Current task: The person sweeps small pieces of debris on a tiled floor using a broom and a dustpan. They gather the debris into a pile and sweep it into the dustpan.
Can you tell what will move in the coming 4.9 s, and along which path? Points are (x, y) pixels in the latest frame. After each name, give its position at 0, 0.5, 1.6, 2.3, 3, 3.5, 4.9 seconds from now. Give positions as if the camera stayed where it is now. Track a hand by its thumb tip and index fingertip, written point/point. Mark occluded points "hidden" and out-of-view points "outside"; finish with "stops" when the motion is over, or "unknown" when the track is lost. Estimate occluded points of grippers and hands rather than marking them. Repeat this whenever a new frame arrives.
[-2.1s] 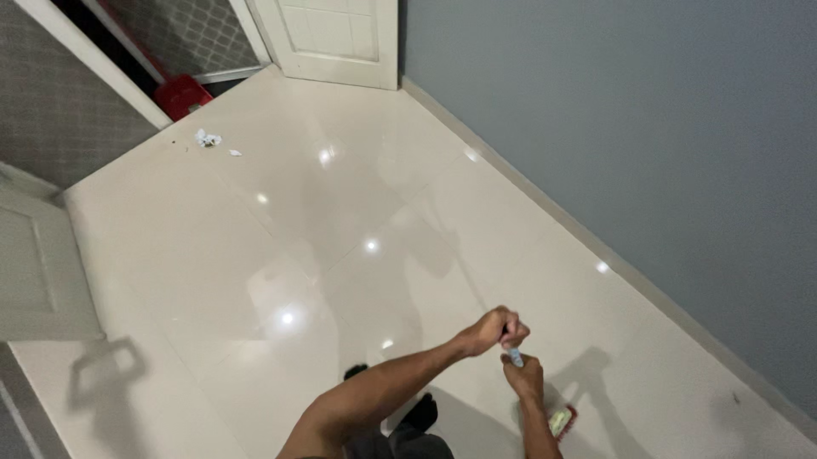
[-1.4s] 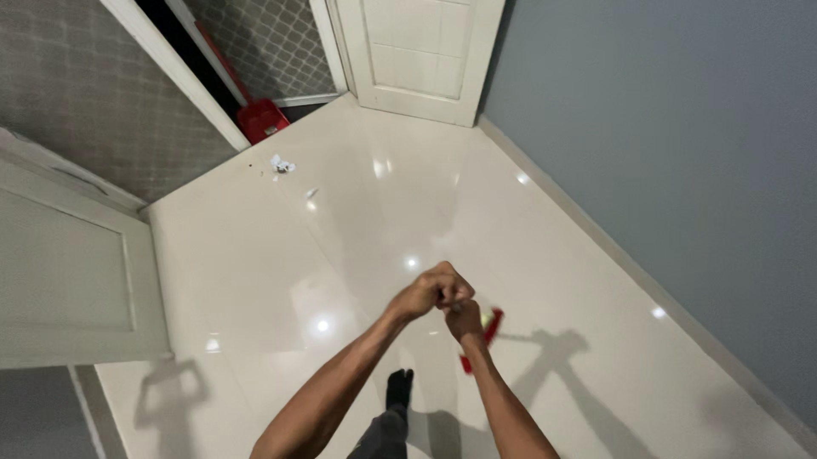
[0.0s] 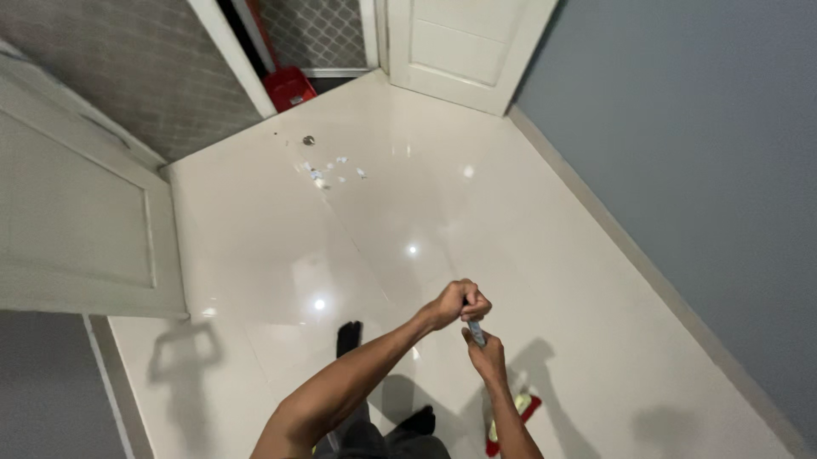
broom with red bristles: (517, 412) (389, 272) (224, 99) outside outside outside outside
left hand: (474, 297)/(459, 307) (285, 203)/(277, 217) outside/(72, 16) outside outside outside outside
right hand: (464, 329)/(471, 344) (340, 246)/(344, 248) (182, 97)/(190, 102) outside/(170, 1) outside outside (166, 4)/outside

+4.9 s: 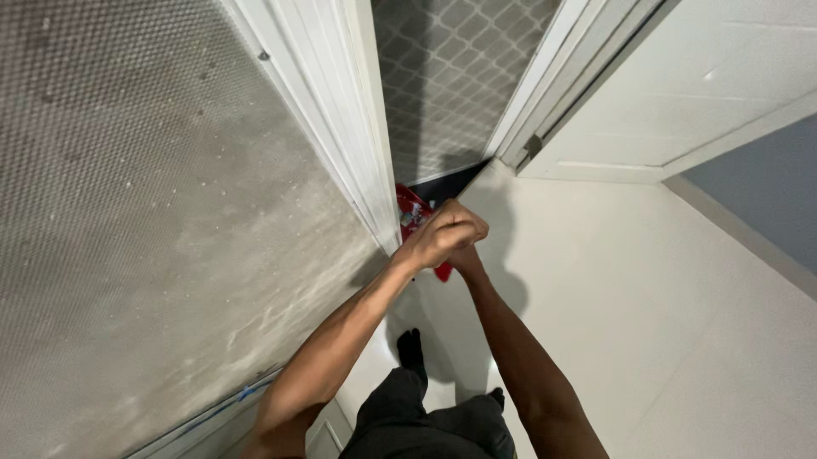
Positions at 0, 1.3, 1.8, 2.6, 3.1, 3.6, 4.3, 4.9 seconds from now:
broom with red bristles: (443, 268) (726, 396) (629, 296) (637, 297) (816, 400) (718, 308) (671, 240) outside
left hand: (472, 232)/(452, 233) (673, 308)/(664, 332) (611, 257)/(588, 271) (748, 270)/(709, 268) (760, 333)/(748, 345) (700, 258)/(681, 271) (725, 174)/(695, 187) (797, 188)/(785, 202)
right hand: (428, 243)/(436, 230) (620, 334)/(625, 333) (546, 278)/(539, 275) (572, 262)/(574, 263) (699, 341)/(700, 340) (623, 282)/(621, 274) (591, 216)/(587, 214) (723, 220)/(723, 213)

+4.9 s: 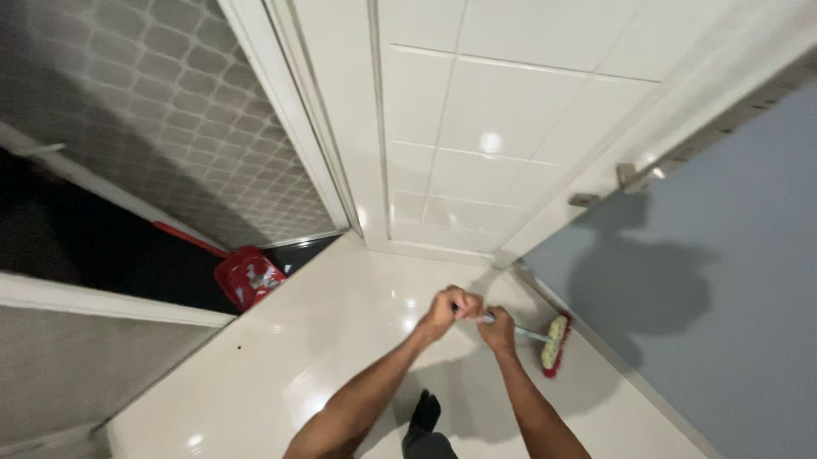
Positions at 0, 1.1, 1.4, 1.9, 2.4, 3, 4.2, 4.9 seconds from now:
broom with red bristles: (553, 342) (251, 241) (266, 235) (258, 222) (217, 258) (213, 299) (268, 311) (399, 287)
left hand: (463, 303)/(455, 317) (71, 244)/(82, 263) (133, 255)/(131, 272) (117, 256)/(122, 273) (133, 272)/(128, 288) (154, 239)/(159, 255) (214, 272)/(205, 275) (341, 224)/(329, 243)
right hand: (480, 315)/(484, 307) (209, 264)/(207, 258) (240, 266)/(238, 259) (239, 267)/(238, 260) (206, 296)/(199, 277) (235, 285)/(238, 270) (257, 285)/(262, 278) (365, 269)/(367, 272)

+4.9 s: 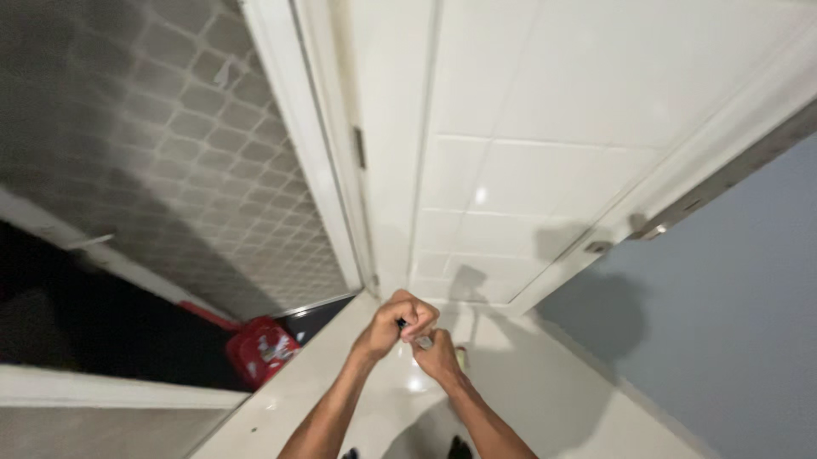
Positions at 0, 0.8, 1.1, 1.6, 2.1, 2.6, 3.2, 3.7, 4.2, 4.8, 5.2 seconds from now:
broom with red bristles: (458, 360) (516, 363) (385, 381) (251, 397) (457, 448) outside outside outside outside outside outside
left hand: (411, 315)/(400, 332) (446, 327)/(438, 344) (302, 347)/(294, 362) (214, 409)/(204, 408) (354, 381)/(343, 403) (416, 415)/(402, 429) (205, 428)/(190, 434) (190, 458)/(185, 458) (391, 441)/outside (300, 441)/outside outside
right hand: (411, 339)/(412, 341) (450, 349)/(459, 341) (338, 365)/(345, 369) (260, 385)/(258, 382) (395, 396)/(405, 399) (430, 430)/(437, 437) (254, 403)/(252, 402) (258, 397)/(255, 392) (418, 454)/outside (329, 435)/(344, 449) (235, 406)/(236, 397)

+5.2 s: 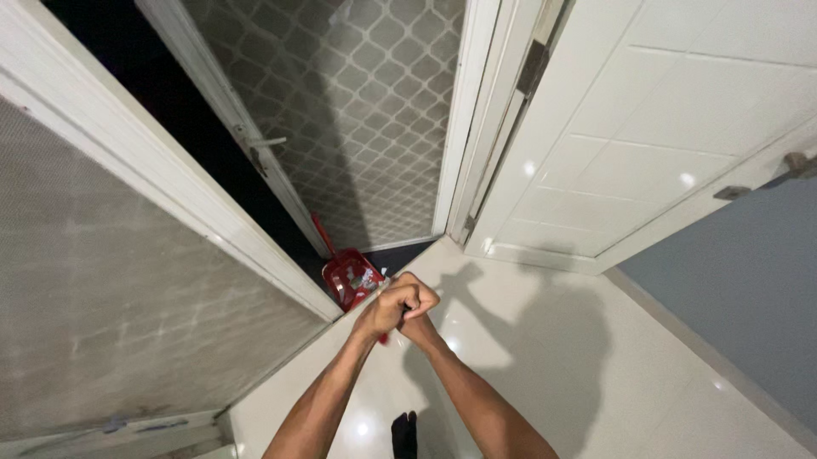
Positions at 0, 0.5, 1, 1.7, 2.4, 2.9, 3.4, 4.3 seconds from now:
broom with red bristles: (386, 331) (532, 403) outside (470, 413) (386, 344) outside outside (319, 319)
left hand: (412, 303)/(398, 305) (471, 304)/(467, 329) (613, 428)/(605, 454) (435, 338)/(421, 356) (378, 345)/(365, 362) (506, 438)/outside (471, 457)/outside (358, 358)/(363, 355)
right hand: (385, 305)/(387, 297) (460, 335)/(465, 350) (585, 454)/outside (428, 357)/(433, 361) (371, 332)/(377, 320) outside outside (344, 329)/(350, 328)

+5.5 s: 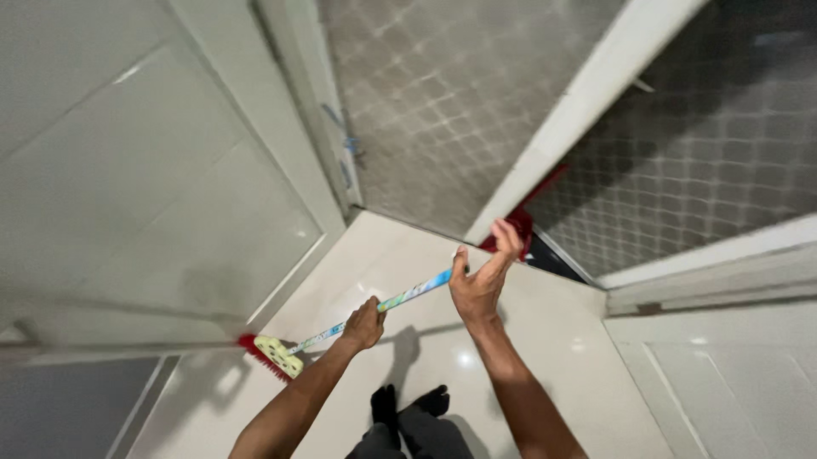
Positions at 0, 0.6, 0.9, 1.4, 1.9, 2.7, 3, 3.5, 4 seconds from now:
broom with red bristles: (281, 356) (272, 362) (316, 331) (437, 245) (378, 209) (449, 213) (492, 227) (513, 247) (407, 343)
left hand: (384, 313)/(377, 310) (362, 320)/(364, 310) (390, 302)/(393, 292) (496, 241)/(500, 232) (444, 230)/(447, 218) (505, 215)/(503, 206) (542, 219)/(540, 204) (558, 232)/(553, 215) (462, 299)/(457, 291)
right hand: (464, 250)/(493, 228) (380, 288)/(384, 287) (416, 257)/(425, 277) (545, 173)/(542, 203) (488, 199)/(487, 221) (544, 161)/(544, 182) (578, 158)/(585, 179) (585, 182)/(596, 201) (476, 261)/(485, 278)

